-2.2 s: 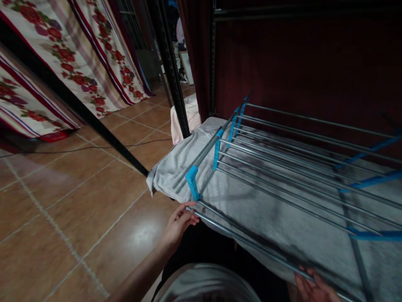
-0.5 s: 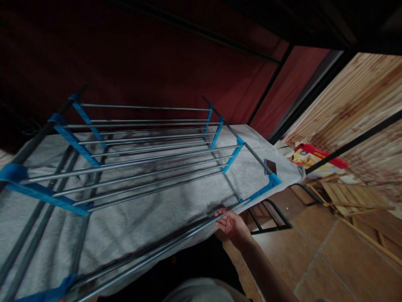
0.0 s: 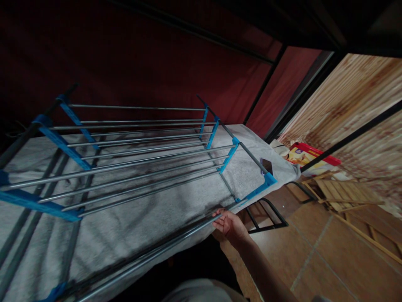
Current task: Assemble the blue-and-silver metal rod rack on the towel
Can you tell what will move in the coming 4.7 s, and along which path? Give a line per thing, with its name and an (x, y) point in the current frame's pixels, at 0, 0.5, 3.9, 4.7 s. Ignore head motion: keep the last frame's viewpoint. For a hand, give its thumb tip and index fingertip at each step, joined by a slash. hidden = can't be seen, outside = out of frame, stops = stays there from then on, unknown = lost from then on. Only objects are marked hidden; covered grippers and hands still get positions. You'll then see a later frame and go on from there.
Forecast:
silver metal rod: (157, 253) (142, 264) (194, 207) (220, 167)
right hand: (222, 212)/(220, 212) (192, 251)/(188, 258) (173, 233)/(173, 229) (262, 158)/(255, 155)

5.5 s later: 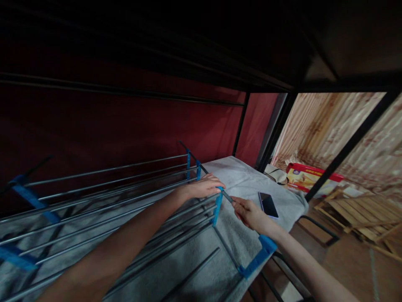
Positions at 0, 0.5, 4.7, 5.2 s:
blue-and-silver metal rod rack: (126, 231) (128, 212) (141, 201) (147, 196)
left hand: (220, 191)/(225, 191) (229, 186)/(217, 193) unknown
right hand: (231, 203)/(226, 206) (231, 203)/(223, 199) (228, 201)/(222, 199) (224, 200)/(221, 195)

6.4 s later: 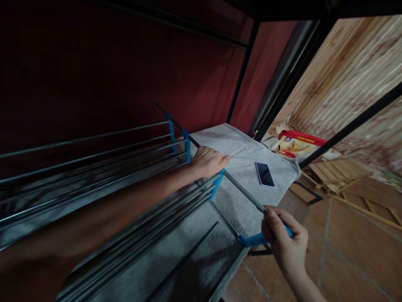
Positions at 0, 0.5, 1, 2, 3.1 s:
blue-and-silver metal rod rack: (116, 186) (139, 175) (143, 173) (114, 216) (137, 197)
right hand: (267, 215)/(262, 213) (271, 212)/(266, 216) (271, 211)/(266, 218) (261, 226)/(253, 238) (254, 214)/(254, 232)

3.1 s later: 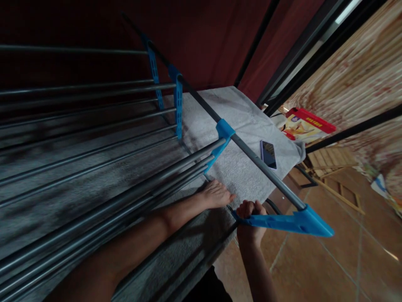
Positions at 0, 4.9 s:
blue-and-silver metal rod rack: (107, 168) (95, 218)
left hand: (235, 197)/(224, 198) outside

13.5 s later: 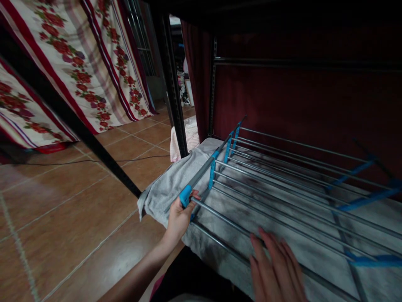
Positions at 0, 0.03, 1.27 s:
right hand: (257, 264)/(252, 241) (248, 259)/(242, 235) (186, 205)/(193, 199)

